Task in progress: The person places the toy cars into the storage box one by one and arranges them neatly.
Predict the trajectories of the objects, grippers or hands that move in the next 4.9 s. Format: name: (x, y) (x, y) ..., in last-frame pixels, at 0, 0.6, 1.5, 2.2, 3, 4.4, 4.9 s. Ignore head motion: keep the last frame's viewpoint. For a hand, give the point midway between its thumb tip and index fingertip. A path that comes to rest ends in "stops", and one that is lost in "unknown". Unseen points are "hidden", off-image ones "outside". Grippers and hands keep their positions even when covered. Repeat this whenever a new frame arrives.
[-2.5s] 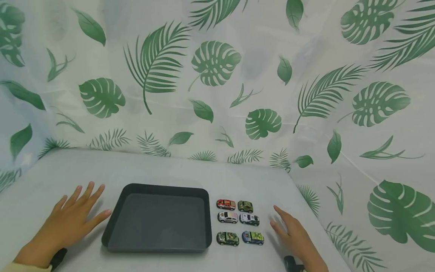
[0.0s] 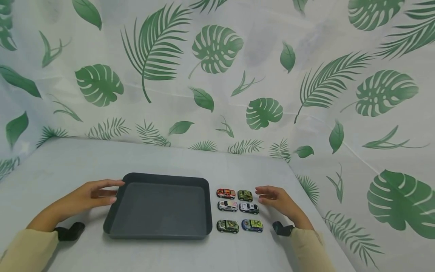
olive green camouflage toy car: (245, 196) (245, 196) (245, 196) (247, 194) (245, 188) (224, 188) (215, 186)
right hand: (263, 194) (259, 192) (252, 194) (254, 192) (252, 188) (232, 186) (223, 185)

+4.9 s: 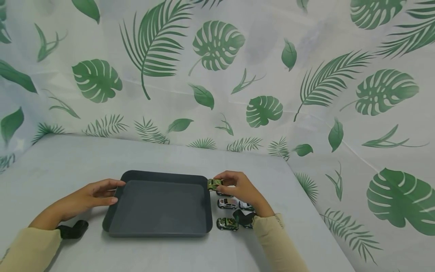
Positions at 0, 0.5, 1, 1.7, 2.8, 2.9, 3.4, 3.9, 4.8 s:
olive green camouflage toy car: (215, 184) (205, 184) (195, 184) (184, 186) (166, 187) (165, 187) (157, 186) (147, 188) (142, 188)
right hand: (223, 184) (213, 183) (203, 183) (192, 184) (174, 185) (173, 185) (165, 185) (156, 187) (149, 186)

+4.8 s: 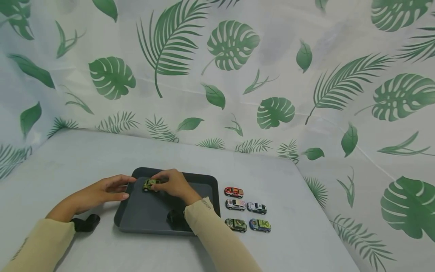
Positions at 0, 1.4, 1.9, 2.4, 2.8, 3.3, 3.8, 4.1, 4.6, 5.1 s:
right hand: (159, 184) (169, 184) (178, 185) (188, 183) (198, 182) (209, 182) (217, 186) (223, 188) (234, 190) (244, 192)

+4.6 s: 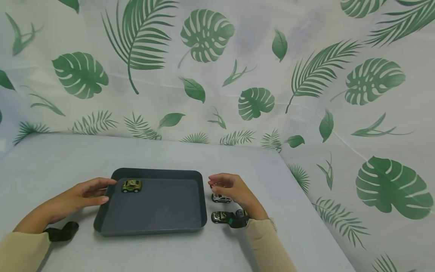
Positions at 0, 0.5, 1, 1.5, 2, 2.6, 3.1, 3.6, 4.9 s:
white and black toy police car: (241, 198) (241, 198) (241, 198) (241, 198) (241, 198) (243, 197) (243, 197) (244, 197) (236, 191)
right hand: (218, 183) (228, 185) (236, 186) (243, 188) (246, 190) (249, 195) (249, 198) (250, 198) (242, 192)

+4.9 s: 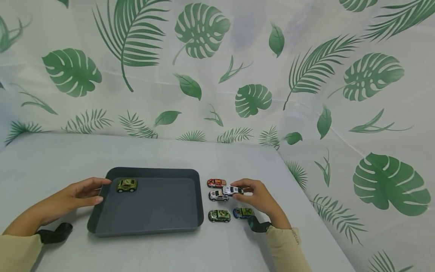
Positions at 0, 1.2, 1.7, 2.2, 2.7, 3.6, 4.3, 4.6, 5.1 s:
white and black toy police car: (232, 190) (213, 192) (203, 193) (194, 195) (185, 194) (171, 198) (158, 200) (154, 200) (146, 201)
right hand: (239, 191) (220, 191) (210, 193) (201, 195) (192, 194) (178, 197) (166, 200) (161, 200) (153, 201)

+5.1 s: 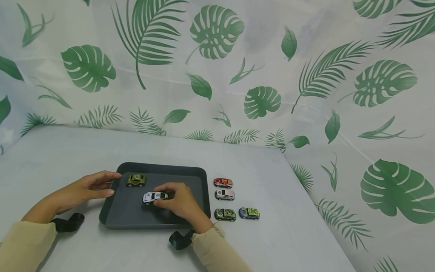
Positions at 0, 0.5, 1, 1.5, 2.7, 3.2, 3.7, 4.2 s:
white and black toy police car: (155, 197) (150, 197) (145, 197) (139, 195) (132, 194) stops
right hand: (162, 198) (158, 197) (152, 195) (147, 194) (142, 193) (149, 193) (155, 197) (162, 199)

